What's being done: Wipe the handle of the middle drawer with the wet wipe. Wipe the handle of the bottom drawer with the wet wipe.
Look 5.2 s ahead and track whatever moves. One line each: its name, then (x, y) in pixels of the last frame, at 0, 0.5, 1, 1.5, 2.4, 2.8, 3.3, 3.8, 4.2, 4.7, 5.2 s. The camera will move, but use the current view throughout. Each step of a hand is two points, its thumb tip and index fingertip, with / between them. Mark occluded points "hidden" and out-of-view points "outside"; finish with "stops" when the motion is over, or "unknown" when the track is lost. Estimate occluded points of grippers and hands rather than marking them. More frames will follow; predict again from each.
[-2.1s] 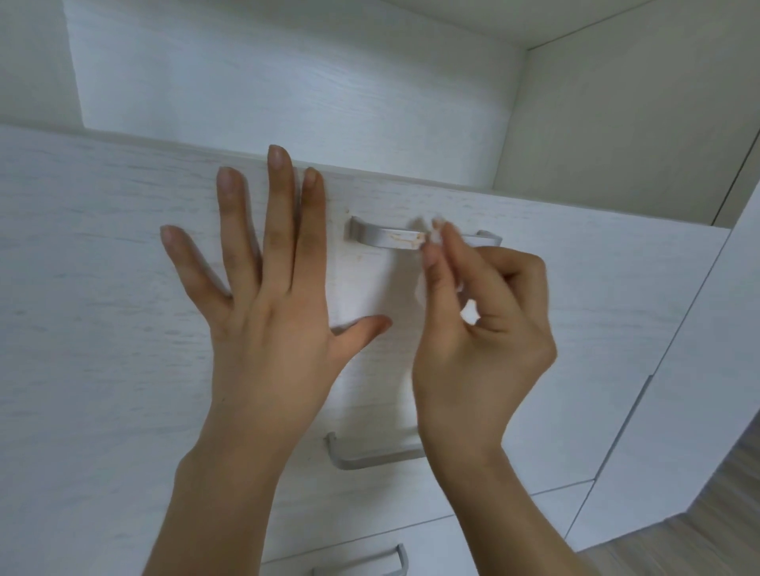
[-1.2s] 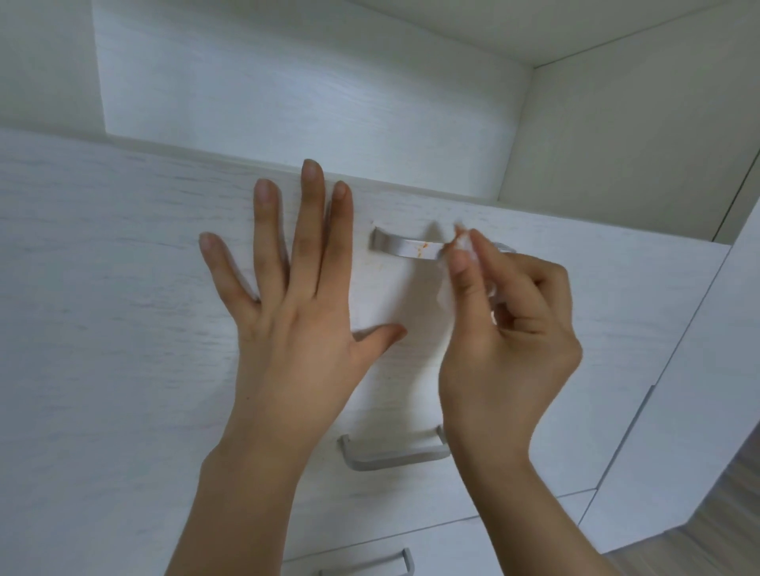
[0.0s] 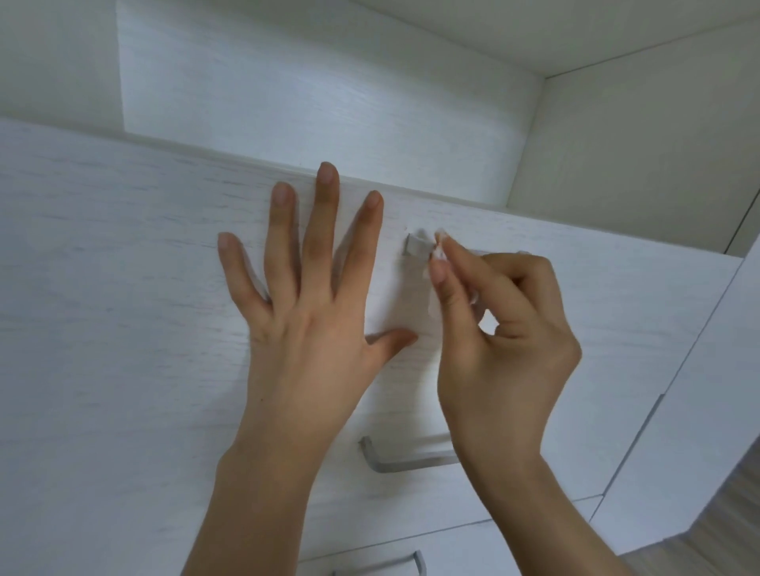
crumpled white wet wipe: (441, 259) (433, 276) (529, 281) (545, 283) (471, 452) (472, 460) (478, 462) (484, 476) (477, 478) (452, 486) (454, 484)
left hand: (407, 322)/(357, 189) (414, 311)/(359, 191) (407, 327)/(355, 193) (406, 326)/(356, 195) (390, 481)/(328, 380) (391, 467)/(318, 377) (389, 469)/(318, 376) (391, 472)/(321, 376) (391, 474)/(328, 377) unknown
right hand: (451, 260)/(456, 234) (441, 255)/(444, 251) (548, 262)/(541, 260) (554, 257)/(556, 247) (479, 437)/(477, 435) (475, 450)/(478, 446) (473, 449)/(482, 439) (480, 461)/(483, 454) (471, 460)/(478, 460) (449, 461)/(460, 463) (445, 461)/(452, 460)

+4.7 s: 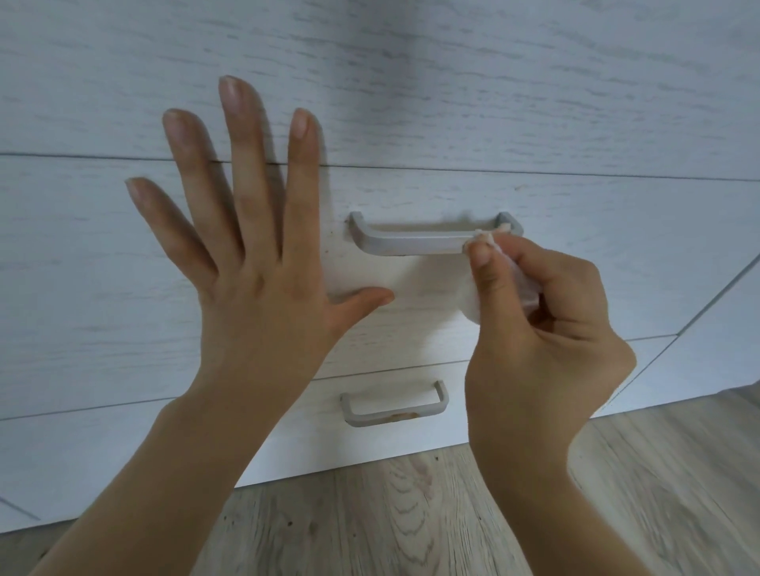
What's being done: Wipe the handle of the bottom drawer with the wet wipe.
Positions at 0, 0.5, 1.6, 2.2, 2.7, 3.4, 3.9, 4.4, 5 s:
crumpled white wet wipe: (489, 271) (492, 266) (473, 260) (470, 264) (469, 267) (461, 267) (449, 266) (393, 275) (385, 277)
right hand: (486, 240)/(505, 231) (479, 238)/(491, 228) (464, 224)/(472, 219) (467, 227)/(476, 216) (482, 232)/(484, 223) (462, 232)/(475, 229) (446, 229)/(458, 230) (395, 248)/(407, 237) (390, 247)/(400, 239)

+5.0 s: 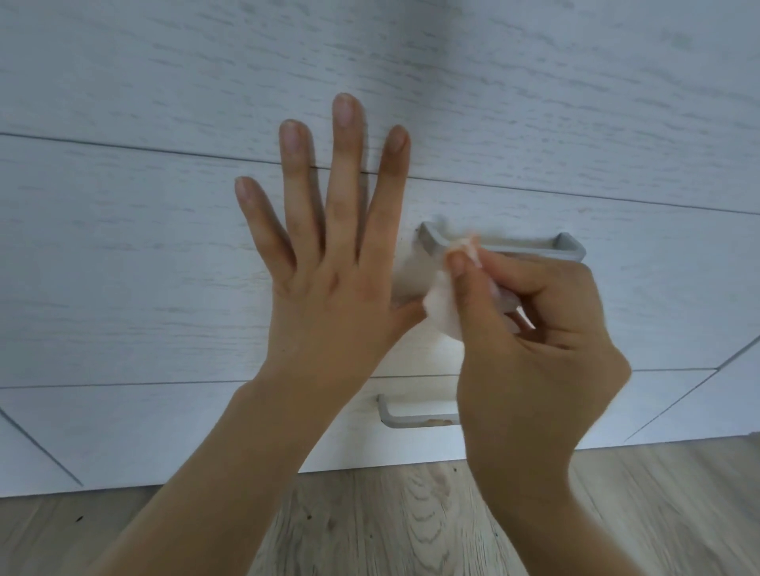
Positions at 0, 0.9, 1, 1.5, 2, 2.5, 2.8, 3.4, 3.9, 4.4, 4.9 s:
crumpled white wet wipe: (458, 285) (587, 269) (580, 275) (493, 450) (477, 453) (479, 439) (482, 434) (476, 432) (477, 434) (478, 439) (465, 439)
left hand: (454, 242)/(372, 130) (446, 293)/(371, 132) (446, 291)/(368, 133) (351, 407)/(331, 327) (349, 403)/(332, 335) (351, 392)/(326, 330) (354, 393)/(328, 329) (351, 395)/(323, 327) stops
right hand: (464, 257)/(479, 251) (616, 241)/(609, 233) (609, 245)/(599, 230) (500, 418)/(496, 420) (478, 417)/(484, 423) (490, 428)/(500, 414) (490, 417)/(493, 410) (470, 422)/(477, 404) (465, 419)/(470, 411) (472, 422)/(473, 422) (454, 423)/(456, 420)

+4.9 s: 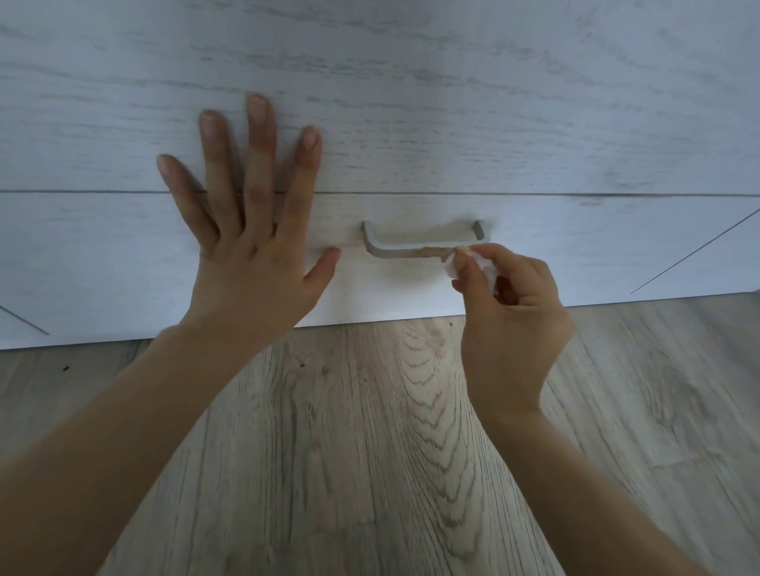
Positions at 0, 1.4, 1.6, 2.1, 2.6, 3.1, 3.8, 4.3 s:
crumpled white wet wipe: (468, 267) (441, 261) (446, 261) (452, 260) (455, 258) (450, 254) stops
right hand: (456, 251)/(458, 246) (443, 252)/(450, 248) (446, 251)/(452, 249) (445, 255)/(457, 237) (443, 252)/(454, 228) (446, 251)/(456, 229) (437, 256)/(448, 229) (441, 257)/(460, 225)

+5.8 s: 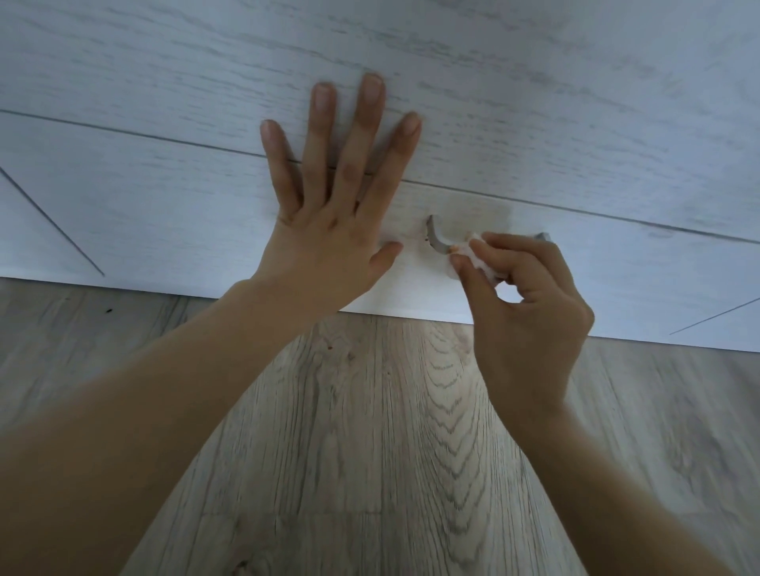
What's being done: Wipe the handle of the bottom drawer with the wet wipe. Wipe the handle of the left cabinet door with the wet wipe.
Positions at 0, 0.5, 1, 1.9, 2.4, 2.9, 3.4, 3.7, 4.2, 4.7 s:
crumpled white wet wipe: (468, 258) (472, 257) (452, 260) (643, 205) hidden hidden hidden hidden hidden hidden
left hand: (396, 230)/(387, 108) (397, 228)/(386, 107) (378, 227)/(389, 108) (381, 280)/(406, 114) unknown
right hand: (465, 254)/(475, 244) (464, 254)/(475, 238) (437, 253)/(453, 249) (627, 184)/(636, 160) unknown

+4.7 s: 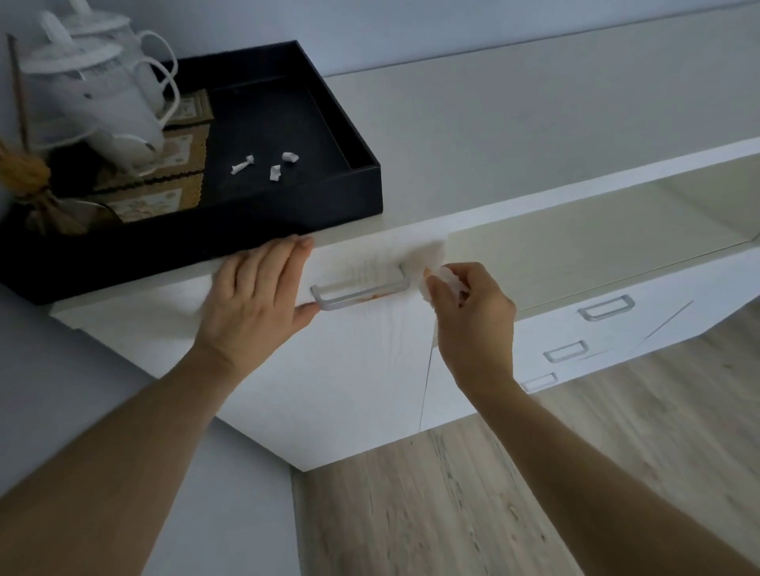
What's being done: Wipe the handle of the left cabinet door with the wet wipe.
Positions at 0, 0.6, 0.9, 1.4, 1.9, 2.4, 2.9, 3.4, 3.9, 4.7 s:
crumpled white wet wipe: (442, 281) (417, 271) (411, 270) (417, 271) (417, 287) (411, 301) (396, 293) (385, 298) (392, 295) (401, 293)
left hand: (317, 283)/(289, 228) (322, 285)/(312, 246) (322, 285)/(310, 247) stops
right hand: (434, 274)/(437, 273) (412, 261)/(413, 254) (414, 264)/(406, 255) (422, 266)/(417, 257) (412, 279)/(414, 264) (408, 293)/(408, 284) (401, 292)/(405, 286) (391, 296)/(397, 287) (400, 290)/(400, 292) (406, 291)/(408, 286)

